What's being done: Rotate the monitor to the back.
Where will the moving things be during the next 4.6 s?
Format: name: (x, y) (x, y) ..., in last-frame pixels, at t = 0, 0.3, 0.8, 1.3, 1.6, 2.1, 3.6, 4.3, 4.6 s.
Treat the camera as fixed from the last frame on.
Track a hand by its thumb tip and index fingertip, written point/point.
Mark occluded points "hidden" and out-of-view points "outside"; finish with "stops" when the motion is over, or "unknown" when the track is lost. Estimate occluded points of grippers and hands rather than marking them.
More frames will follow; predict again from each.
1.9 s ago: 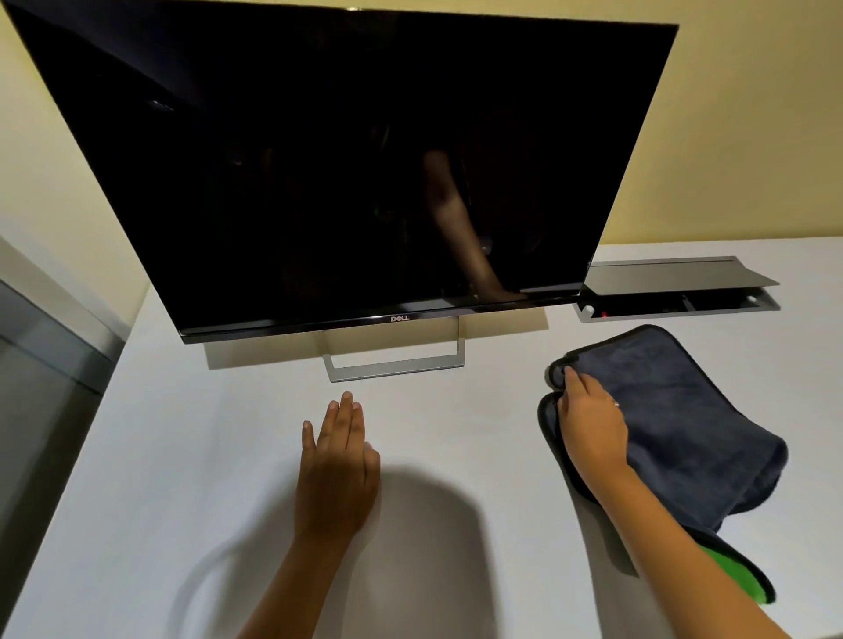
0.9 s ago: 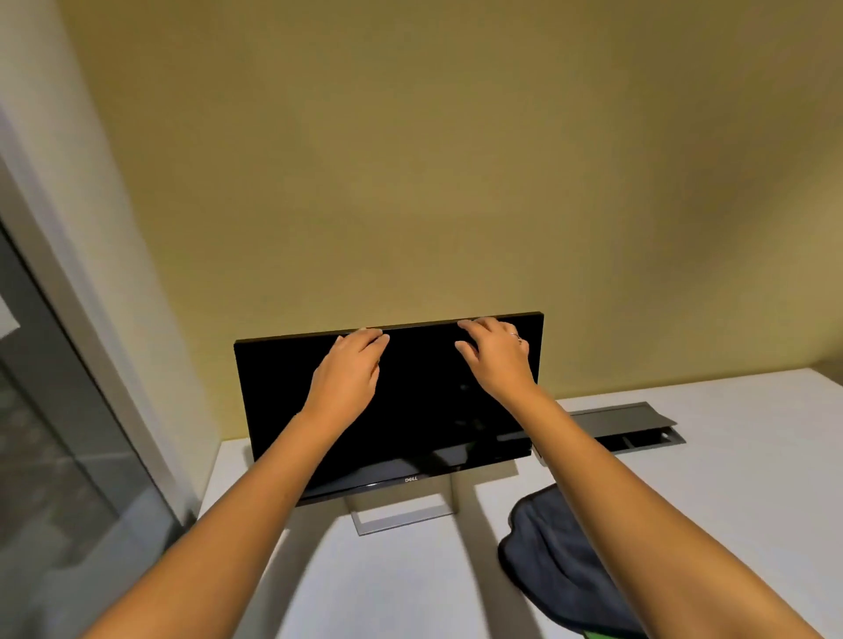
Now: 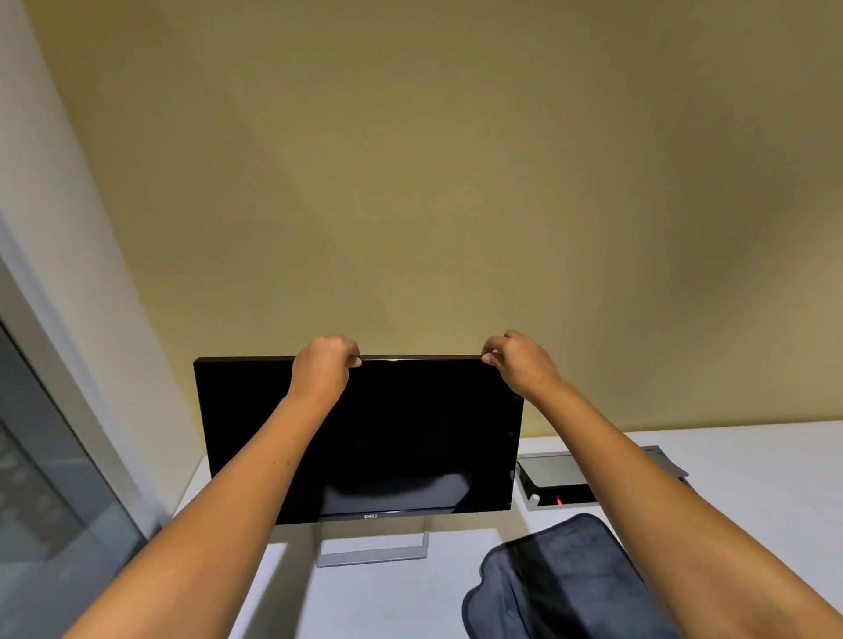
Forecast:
black Dell monitor: (365, 439) (373, 442) (391, 459) (406, 478) (407, 490) (405, 511) (301, 535) (290, 514) (308, 483)
left hand: (346, 355)/(352, 361) (346, 360)/(352, 361) (393, 360)/(340, 352) (417, 383)/(349, 366) (425, 389)/(353, 368) (414, 417)/(371, 380) (323, 470)/(362, 419) (283, 495)/(318, 445) (269, 489)/(310, 448)
right hand: (486, 353)/(485, 355) (488, 371)/(493, 374) (487, 397)/(508, 397) (473, 406)/(481, 410) (438, 391)/(429, 394) (413, 383)/(365, 374) (362, 422)/(365, 411) (344, 443)/(365, 423) (344, 448)/(378, 438)

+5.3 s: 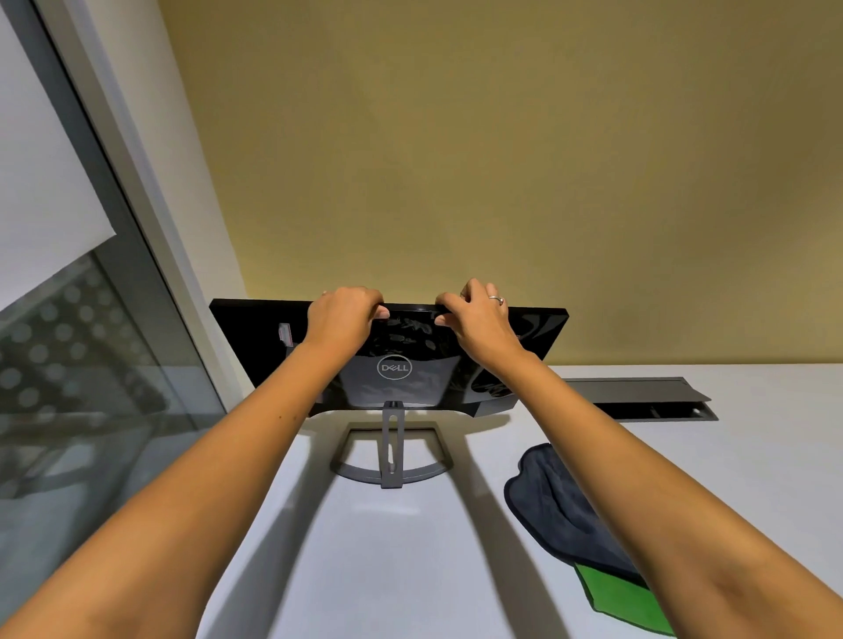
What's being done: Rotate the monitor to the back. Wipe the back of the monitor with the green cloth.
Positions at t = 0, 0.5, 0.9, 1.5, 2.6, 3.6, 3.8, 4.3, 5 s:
black Dell monitor: (393, 358) (396, 346) (420, 338) (442, 341) (442, 348) stops
green and grey cloth: (569, 524) (569, 524) (569, 524) (569, 524) (596, 516) (571, 488) (569, 461) (542, 441) (452, 470)
left hand: (384, 302)/(372, 308) (373, 302)/(373, 297) (397, 293)/(399, 289) (426, 302)/(422, 302) (555, 494)/(540, 457) (603, 393)/(603, 395) (580, 370)/(570, 377) (587, 379)/(582, 380) (477, 432)/(480, 416)
right hand: (440, 312)/(444, 302) (443, 298)/(447, 290) (463, 291)/(477, 287) (488, 304)/(501, 298) (585, 540)/(599, 520) (640, 421)/(638, 415) (654, 409)/(680, 412) (598, 381)/(618, 376) (512, 384)/(504, 381)

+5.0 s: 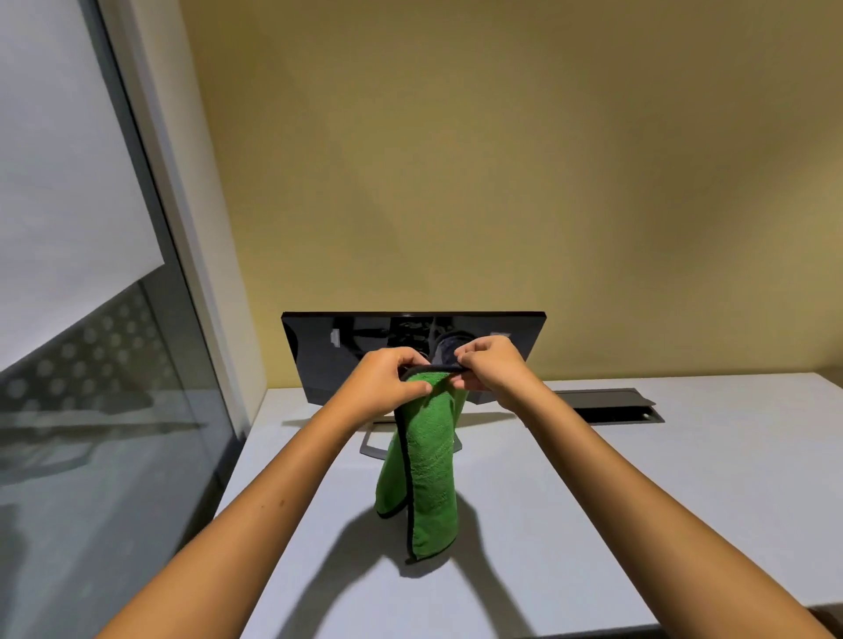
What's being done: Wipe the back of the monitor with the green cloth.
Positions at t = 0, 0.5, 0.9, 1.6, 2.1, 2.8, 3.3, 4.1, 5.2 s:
green and grey cloth: (424, 455) (371, 428) (390, 379) (418, 368) (397, 386) (365, 408) (392, 397) (344, 366) (363, 313)
left hand: (427, 385)/(429, 374) (385, 349)/(388, 320) (370, 365)/(355, 363) (384, 395)/(379, 405) (371, 377)/(348, 391) (375, 359)/(369, 364) (307, 334)/(313, 324) (319, 309)/(323, 318) (327, 276)/(336, 282)
right hand: (455, 357)/(449, 355) (404, 361)/(394, 332) (390, 312)/(395, 304) (440, 293)/(432, 285) (442, 332)/(447, 328) (354, 416)/(369, 354) (413, 369)/(417, 366) (387, 348)/(394, 341) (336, 337)/(342, 298)

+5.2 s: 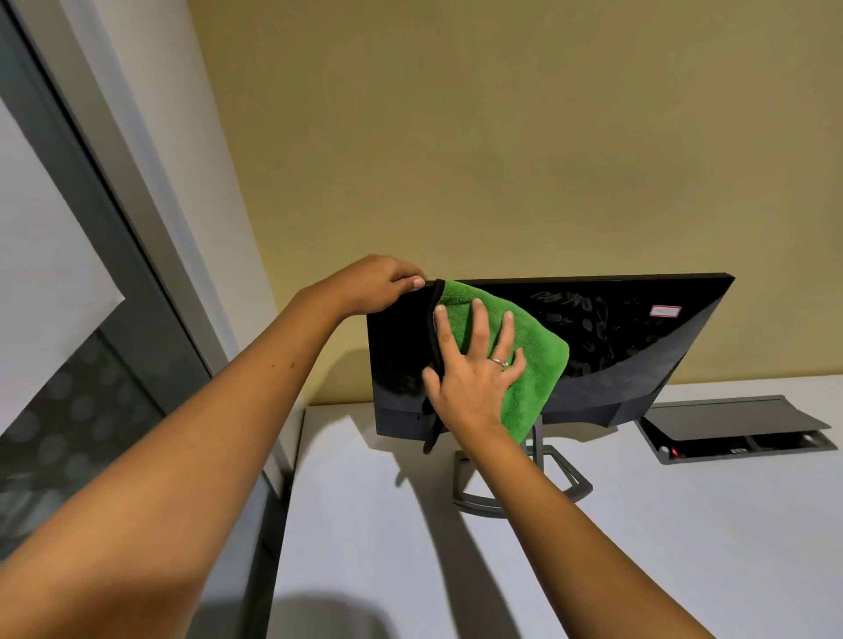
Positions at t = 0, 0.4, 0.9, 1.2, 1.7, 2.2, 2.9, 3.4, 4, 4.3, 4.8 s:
green and grey cloth: (503, 358) (493, 378) (458, 358) (485, 348) (511, 371) (520, 356) (594, 359) (586, 341) (586, 337) (656, 341) (618, 319)
left hand: (420, 279)/(427, 284) (411, 273)/(426, 275) (395, 272)/(424, 272) (389, 272)/(413, 269) (392, 269)/(417, 266) (395, 274)/(435, 268) (443, 279)/(492, 260) (476, 273)/(513, 258) (471, 277)/(508, 256) (480, 268)/(514, 263) (491, 276)/(517, 266)
right hand: (431, 373)/(442, 313) (465, 371)/(431, 339) (408, 368)/(386, 340) (445, 339)/(417, 302) (477, 370)/(448, 331) (498, 359)/(464, 322) (566, 373)/(528, 330) (563, 353)/(525, 323) (559, 348)/(524, 315) (616, 362)/(596, 302) (571, 311)/(553, 255)

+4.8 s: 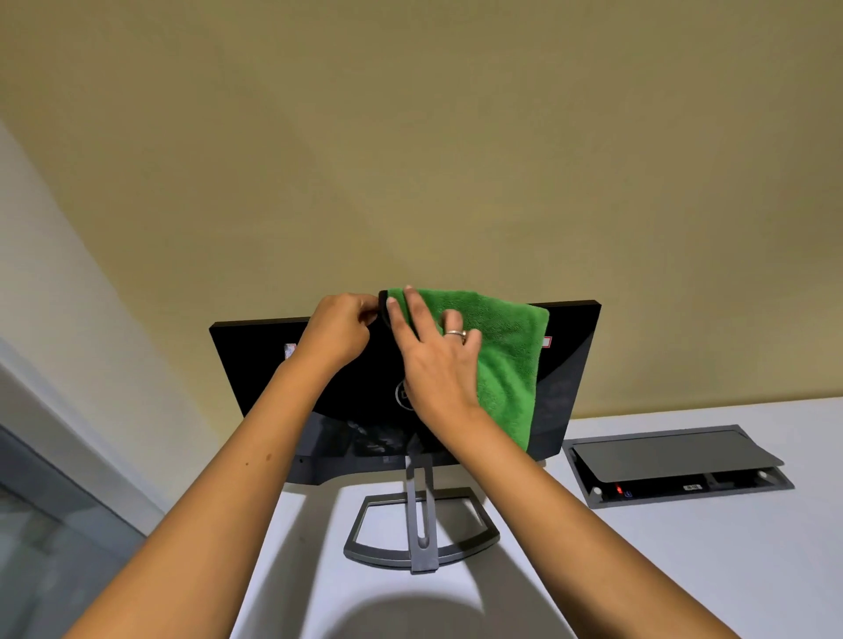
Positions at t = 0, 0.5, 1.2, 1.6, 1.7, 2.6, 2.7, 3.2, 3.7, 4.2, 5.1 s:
green and grey cloth: (477, 366) (576, 361) (556, 363) (607, 357) (592, 357) (554, 378) (530, 392) (571, 366) (561, 415) (582, 378) (529, 458)
left hand: (349, 322)/(384, 309) (356, 317)/(386, 309) (357, 315)/(385, 307) (362, 320)/(407, 307) (374, 320)/(419, 306) (373, 324)/(418, 304) (374, 325)/(418, 303) (376, 326)/(419, 305) (395, 323)/(436, 306) (394, 320)/(433, 302) (403, 308)/(431, 295)
right hand: (429, 358)/(405, 300) (518, 344)/(497, 295) (515, 358)/(491, 298) (569, 360)/(564, 295) (544, 366)/(542, 301) (506, 394)/(486, 334) (487, 402)/(463, 346) (523, 378)/(513, 314) (529, 432)/(499, 374) (544, 402)/(515, 342) (497, 471)/(479, 428)

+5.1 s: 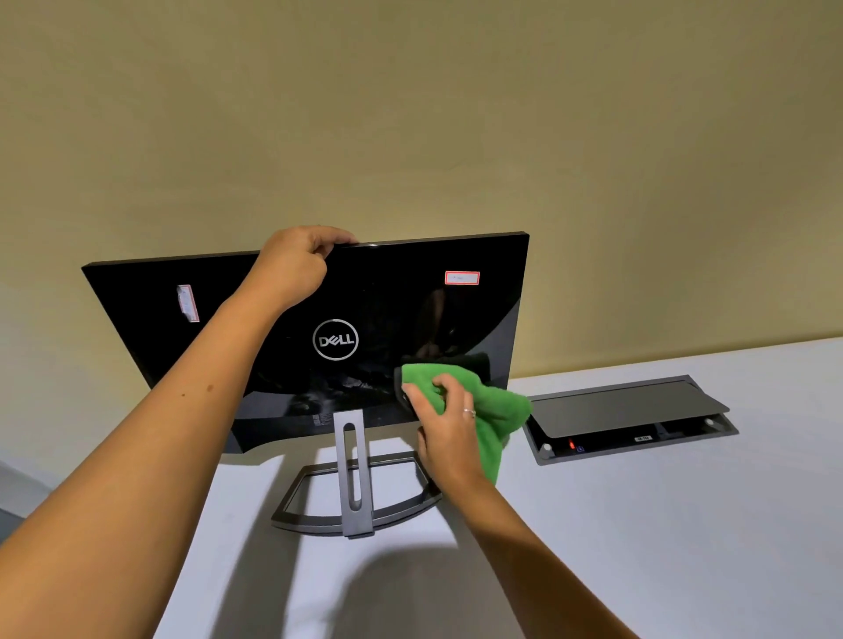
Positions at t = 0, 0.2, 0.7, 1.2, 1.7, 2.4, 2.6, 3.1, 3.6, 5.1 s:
green and grey cloth: (468, 415) (495, 405) (433, 408) (453, 333) (438, 403) (407, 421) (421, 390) (379, 424) (384, 399) (339, 363)
left hand: (315, 252)/(350, 238) (316, 253)/(350, 239) (309, 256)/(353, 242) (304, 258)/(349, 243) (309, 247)/(348, 240) (251, 257)/(289, 248) (249, 256)/(287, 247) (242, 260)/(285, 249) (236, 255)/(287, 241) (133, 285)/(203, 253)
right hand: (435, 430)/(413, 385) (470, 412)/(467, 365) (408, 431)/(370, 384) (407, 335)/(402, 266) (409, 406)/(391, 348) (367, 430)/(342, 394) (385, 396)/(377, 342) (344, 432)/(320, 409) (352, 408)/(328, 353) (294, 374)/(269, 313)

